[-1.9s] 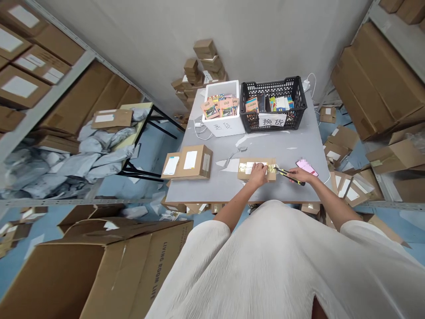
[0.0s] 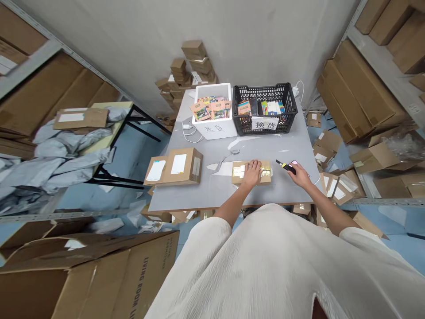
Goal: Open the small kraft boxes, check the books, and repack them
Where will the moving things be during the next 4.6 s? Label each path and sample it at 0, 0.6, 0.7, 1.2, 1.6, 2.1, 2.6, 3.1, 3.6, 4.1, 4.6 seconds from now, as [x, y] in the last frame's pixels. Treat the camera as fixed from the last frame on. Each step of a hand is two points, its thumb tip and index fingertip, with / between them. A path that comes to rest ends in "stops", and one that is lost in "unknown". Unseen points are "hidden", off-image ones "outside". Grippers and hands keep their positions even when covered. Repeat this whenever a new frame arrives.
small taped kraft box: [252, 172] [252, 172] [251, 173] [257, 165] [256, 163] [252, 169] stops
black and yellow utility knife: [287, 167] [259, 163] [257, 165] [269, 166] [277, 163] [274, 166] [279, 168] [281, 167] [280, 172] [284, 170] [279, 172]
left hand: [261, 170]/[262, 161] [245, 183]/[247, 176] [245, 184]/[247, 177] [255, 170]/[255, 161] [267, 171]/[262, 158] [258, 181]/[264, 166] [259, 180]/[264, 168] [260, 180]/[263, 170] [259, 180]/[263, 170] [260, 170]/[262, 161] [259, 169]/[261, 159]
right hand: [288, 171]/[287, 164] [260, 166]/[259, 164] [258, 167]/[258, 166] [267, 168]/[268, 168] [276, 165]/[277, 166] [271, 165]/[273, 168] [281, 168]/[282, 171] [282, 167]/[281, 168] [280, 175]/[284, 177] [283, 170]/[285, 172] [281, 175]/[277, 170]

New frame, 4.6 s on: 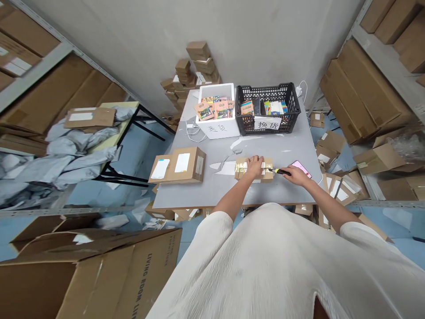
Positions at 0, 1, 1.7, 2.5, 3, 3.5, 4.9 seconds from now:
left hand: [261, 169]/[264, 158] [262, 171]/[261, 159] [251, 179]/[249, 170] [248, 178]/[248, 170] [240, 173]/[234, 160] [241, 177]/[233, 160] [243, 185]/[253, 176]
right hand: [283, 175]/[279, 169] [289, 172]/[288, 167] [286, 180]/[288, 177] [285, 174]/[287, 172] [272, 168]/[272, 164] [271, 158]/[274, 152] [258, 170]/[266, 157]

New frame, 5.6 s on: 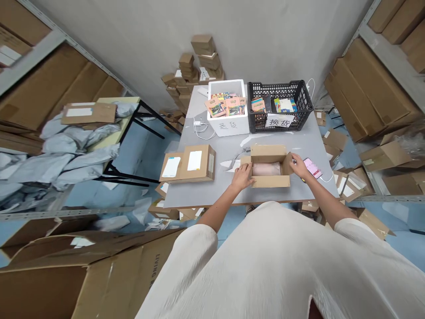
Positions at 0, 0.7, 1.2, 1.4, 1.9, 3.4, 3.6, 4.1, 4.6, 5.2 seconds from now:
small taped kraft box: [268, 167] [268, 167] [268, 166] [269, 166] [269, 166] [268, 167] [268, 168] [268, 166] [269, 166] [264, 152]
small peach-covered book: [266, 169] [266, 169] [262, 169] [264, 169] [264, 170] [295, 161] [293, 165] hidden hidden hidden
translucent bubble wrap: [267, 169] [267, 169] [262, 169] [265, 169] [264, 170] [295, 160] [294, 166] [295, 173] stops
left hand: [254, 180]/[253, 163] [254, 180]/[256, 156] [256, 181]/[253, 155] [258, 181]/[256, 156] [258, 181]/[254, 156] [256, 181]/[256, 157] [256, 181]/[256, 157] [256, 175]/[252, 157] [253, 183]/[256, 164] [252, 163]/[250, 151]
right hand: [289, 163]/[288, 153] [284, 165]/[279, 159] [270, 172]/[270, 168] [269, 172]/[271, 167] [264, 170]/[268, 167] [297, 164]/[293, 162] [297, 174]/[292, 172] [289, 163]/[287, 163] [283, 167]/[284, 162] [280, 155]/[280, 149]

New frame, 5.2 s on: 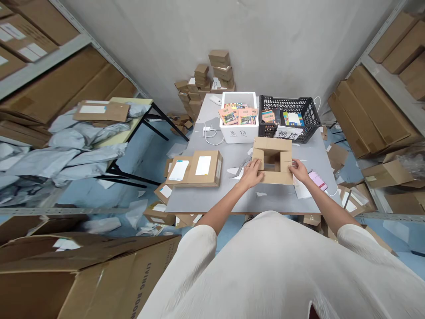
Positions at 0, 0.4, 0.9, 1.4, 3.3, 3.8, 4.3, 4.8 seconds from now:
small taped kraft box: [273, 161] [251, 158] [245, 157] stops
translucent bubble wrap: [302, 188] [302, 188] [302, 188] [301, 182] [294, 179] [293, 180] [292, 182] [289, 181]
left hand: [263, 172]/[261, 160] [244, 165]/[242, 156] [245, 163]/[245, 154] [280, 173]/[282, 165] [285, 187]/[284, 182] [284, 189]/[283, 184] [284, 183]/[285, 177] [287, 189]/[289, 185]
right hand: [289, 166]/[289, 159] [266, 162]/[265, 156] [267, 164]/[266, 160] [299, 180]/[299, 176] [299, 181]/[295, 179] [298, 181]/[297, 182] [289, 181]/[287, 181] [298, 189]/[295, 184]

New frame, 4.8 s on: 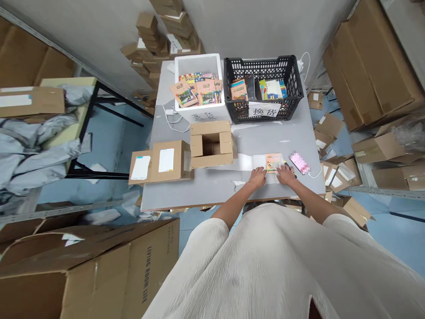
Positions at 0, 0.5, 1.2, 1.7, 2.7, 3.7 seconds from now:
small peach-covered book: [274, 163] [275, 162] [273, 162] [270, 163] [266, 158] [242, 175]
translucent bubble wrap: [268, 168] [267, 168] [266, 169] [266, 169] [265, 172] [242, 145]
left hand: [264, 178]/[268, 172] [267, 174]/[267, 172] [260, 175]/[261, 170] [259, 173]/[260, 170] [264, 169]/[265, 168] [235, 147]/[240, 145]
right hand: [278, 175]/[276, 170] [279, 176]/[276, 169] [277, 166]/[279, 166] [275, 168]/[277, 168] [268, 164]/[267, 161] [241, 145]/[241, 143]

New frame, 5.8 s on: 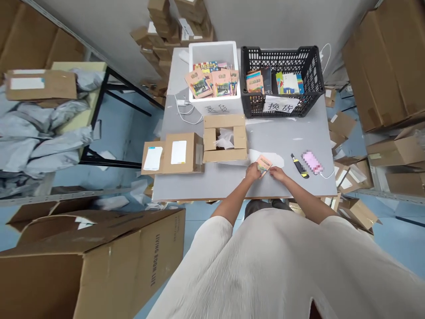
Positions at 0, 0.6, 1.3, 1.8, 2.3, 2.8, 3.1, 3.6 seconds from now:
small peach-covered book: [263, 165] [272, 170] [277, 158] [279, 150] [278, 157] [279, 153] [278, 156] [280, 151]
right hand: [269, 172]/[269, 171] [278, 171]/[278, 168] [282, 159]/[283, 160] [279, 160]/[276, 158] [285, 159]/[285, 158] [278, 161]/[275, 157] [282, 161]/[283, 153] [284, 156]/[284, 155]

